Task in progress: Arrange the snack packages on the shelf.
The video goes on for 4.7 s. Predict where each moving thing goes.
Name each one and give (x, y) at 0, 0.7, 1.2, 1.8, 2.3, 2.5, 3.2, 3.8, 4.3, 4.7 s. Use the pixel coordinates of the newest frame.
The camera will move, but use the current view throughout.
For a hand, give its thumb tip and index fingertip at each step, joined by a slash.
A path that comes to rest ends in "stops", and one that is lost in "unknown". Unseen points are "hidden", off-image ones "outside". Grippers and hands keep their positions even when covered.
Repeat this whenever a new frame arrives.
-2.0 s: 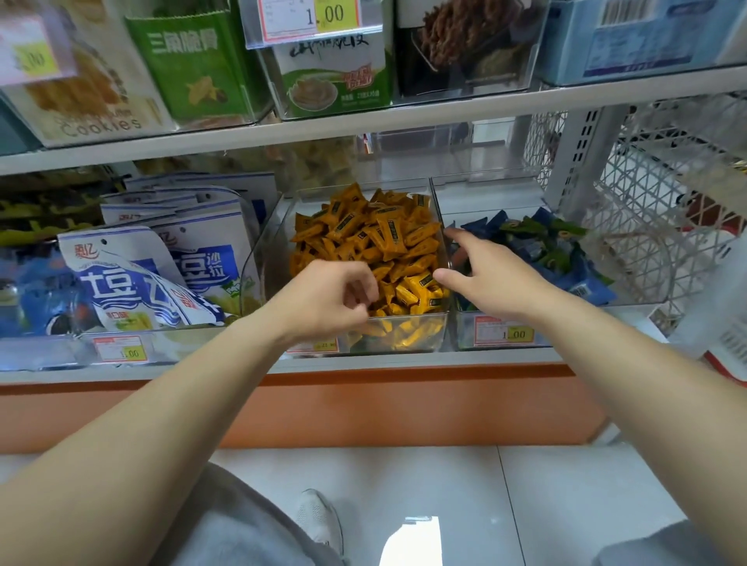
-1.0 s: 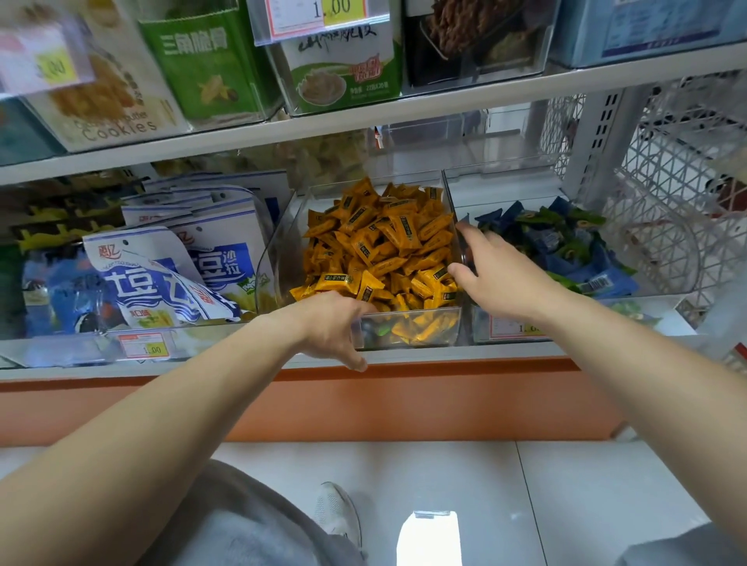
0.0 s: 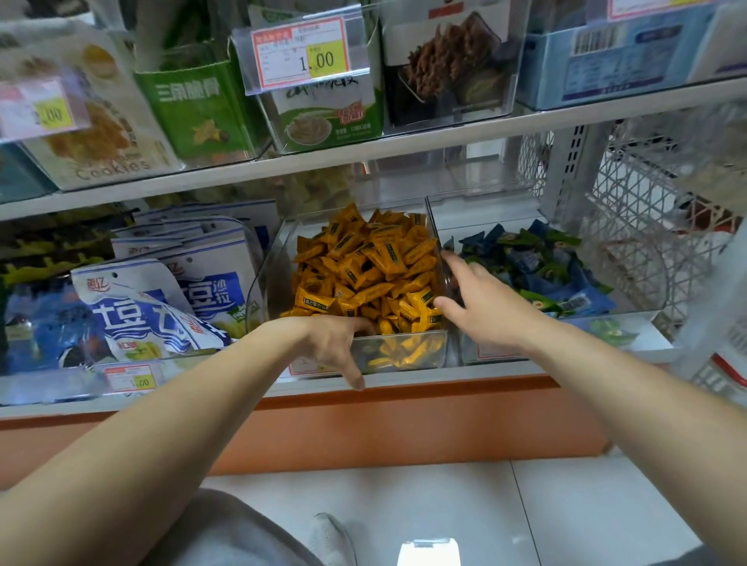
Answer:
small blue-green snack packet: hidden (352, 300) (348, 269) (405, 253) (481, 280) hidden hidden hidden hidden hidden
left hand: (364, 385)/(374, 335) (367, 316)/(369, 301) (356, 258)/(362, 263) (378, 250)/(377, 235) (399, 351)/(406, 323) (382, 355)/(377, 320) (443, 283)/(438, 235) (380, 301)/(399, 272) (442, 291)/(438, 261) (427, 302)/(443, 267)
right hand: (432, 296)/(440, 245) (429, 291)/(438, 243) (346, 297)/(354, 224) (393, 260)/(389, 230) (470, 286)/(468, 242) (472, 266)/(472, 239) (433, 297)/(442, 241) stops

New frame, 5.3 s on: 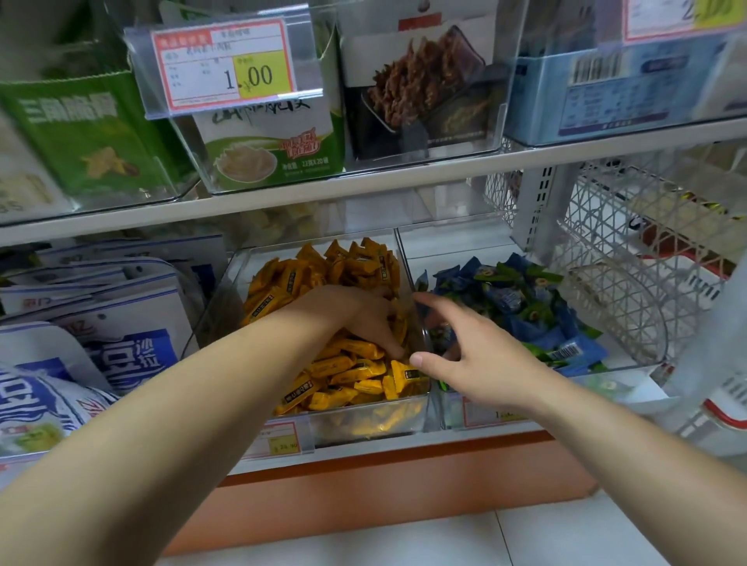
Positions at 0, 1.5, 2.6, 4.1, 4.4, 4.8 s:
bunch of yellow snack packets: (338, 327) (322, 330) (323, 320) (319, 315) (317, 318) (317, 324)
left hand: (405, 359)/(397, 315) (351, 289)/(354, 239) (413, 367)/(406, 324) (406, 359)/(397, 297) (404, 360)/(399, 301) (394, 356)/(398, 313)

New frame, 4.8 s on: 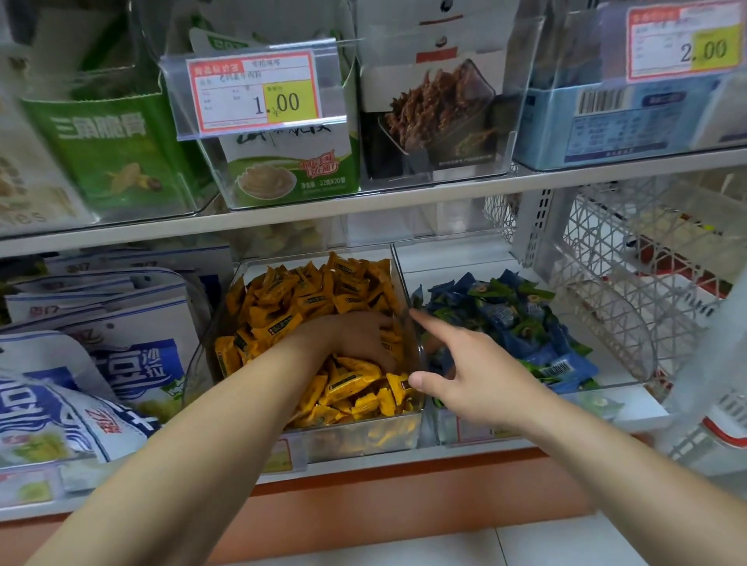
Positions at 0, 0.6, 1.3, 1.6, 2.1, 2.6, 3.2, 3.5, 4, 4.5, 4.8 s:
small blue-green snack packet: hidden hidden (355, 295) (359, 312) (406, 282) hidden hidden hidden hidden hidden hidden
bunch of yellow snack packets: (321, 336) (325, 343) (325, 344) (321, 353) (323, 351) (327, 354) (323, 337) stops
left hand: (398, 369)/(401, 326) (392, 337)/(382, 286) (364, 286)/(364, 274) (371, 288)/(371, 280) (355, 284)/(323, 243) (384, 289)/(382, 281) (402, 368)/(397, 332) (401, 365)/(390, 319) (402, 366)/(395, 320) (405, 365)/(411, 352) (401, 343)/(408, 336)
right hand: (406, 375)/(409, 297) (407, 373)/(409, 300) (399, 357)/(406, 299) (356, 306)/(366, 265) (411, 291)/(409, 266) (398, 326)/(412, 317) (402, 333)/(401, 311) (402, 333)/(400, 308) (402, 334)/(401, 307) (400, 334)/(404, 299) (400, 333)/(394, 310)

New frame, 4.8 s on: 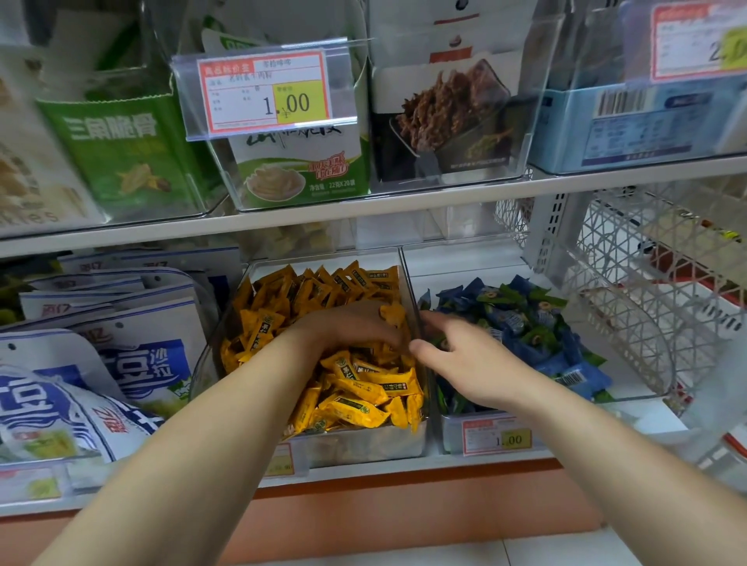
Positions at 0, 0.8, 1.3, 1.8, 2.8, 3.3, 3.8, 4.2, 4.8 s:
bunch of yellow snack packets: (333, 344) (326, 351) (313, 341) (328, 348) (308, 336) (306, 334) (309, 338) (305, 340) (311, 350)
left hand: (408, 349)/(416, 341) (346, 266)/(330, 247) (321, 376)/(308, 333) (322, 378)/(313, 344) (313, 384)/(308, 354) (312, 378)/(308, 354) (308, 370)/(307, 356) (286, 354)/(303, 338) (308, 326)/(303, 344)
right hand: (408, 338)/(402, 315) (406, 339)/(413, 325) (346, 409)/(337, 347) (354, 322)/(332, 276) (306, 467)/(337, 377) (305, 453)/(317, 374) (309, 463)/(334, 390) (311, 452)/(331, 382) (307, 376)/(328, 349)

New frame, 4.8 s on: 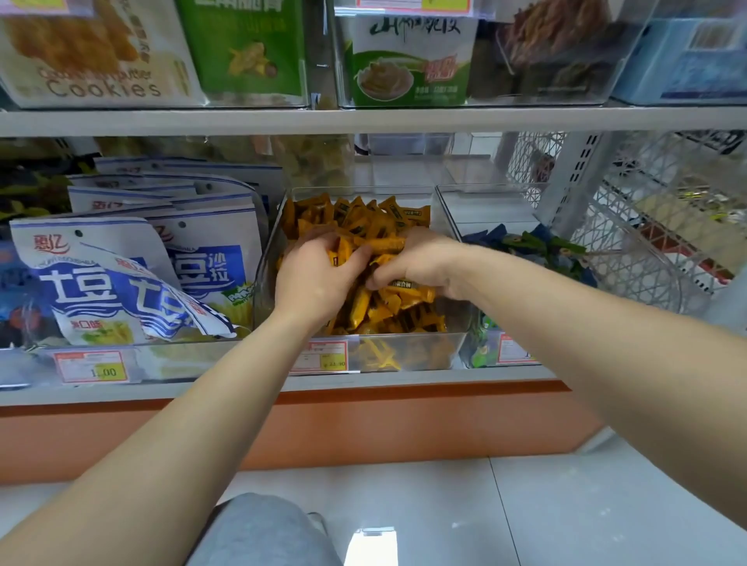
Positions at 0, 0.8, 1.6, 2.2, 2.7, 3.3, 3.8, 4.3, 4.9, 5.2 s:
bunch of yellow snack packets: (364, 266) (368, 271) (358, 274) (355, 277) (361, 281) (373, 280) stops
left hand: (368, 241)/(357, 260) (355, 244)/(347, 224) (267, 294)/(258, 269) (273, 291)/(262, 269) (269, 292)/(261, 267) (272, 291)/(258, 268) (274, 295)/(258, 270) (276, 296)/(257, 272) stops
right hand: (362, 288)/(374, 270) (386, 274)/(386, 226) (295, 310)/(293, 276) (282, 283)/(283, 260) (287, 324)/(291, 276) (287, 322)/(303, 298) (284, 322)/(285, 290) (290, 316)/(293, 289) (317, 247)/(321, 220) (359, 251)/(347, 213)

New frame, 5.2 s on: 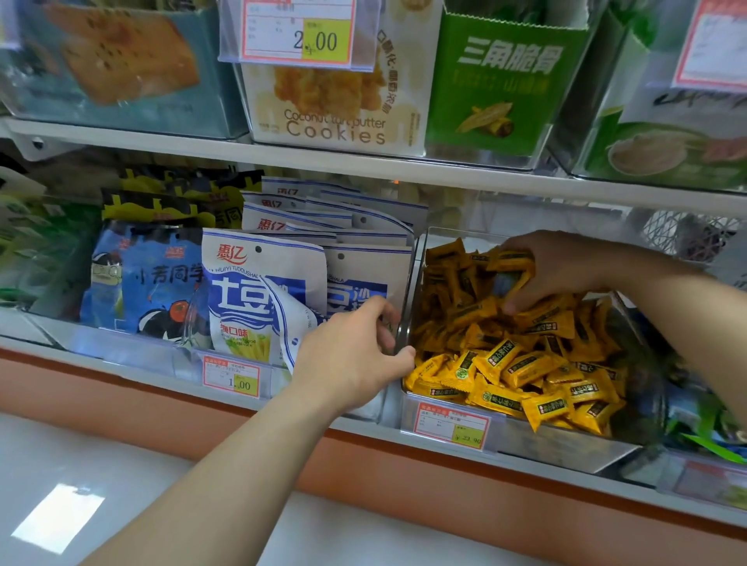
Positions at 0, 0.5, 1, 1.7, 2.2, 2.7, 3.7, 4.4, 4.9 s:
small blue-green snack packet: (504, 284) (505, 293) (583, 268) hidden hidden hidden hidden hidden hidden
bunch of yellow snack packets: (516, 341) (520, 338) (530, 332) (538, 336) (541, 341) (527, 340) (519, 346) stops
bent white and blue snack bag: (292, 323) (307, 343) (319, 349) stops
left hand: (414, 346)/(398, 322) (457, 336)/(445, 291) (535, 368)/(512, 319) (538, 350)/(525, 304) (536, 313)/(513, 270) (515, 334)/(495, 302) (510, 342)/(490, 302) (510, 343)/(493, 305) (515, 342)/(496, 304)
right hand: (504, 311)/(489, 265) (504, 310)/(490, 280) (596, 263)/(591, 256) (534, 271)/(524, 258) (521, 317)/(489, 303) (465, 262)/(454, 239) (448, 309)/(449, 299) (443, 305)/(437, 302) (438, 306)/(435, 302)

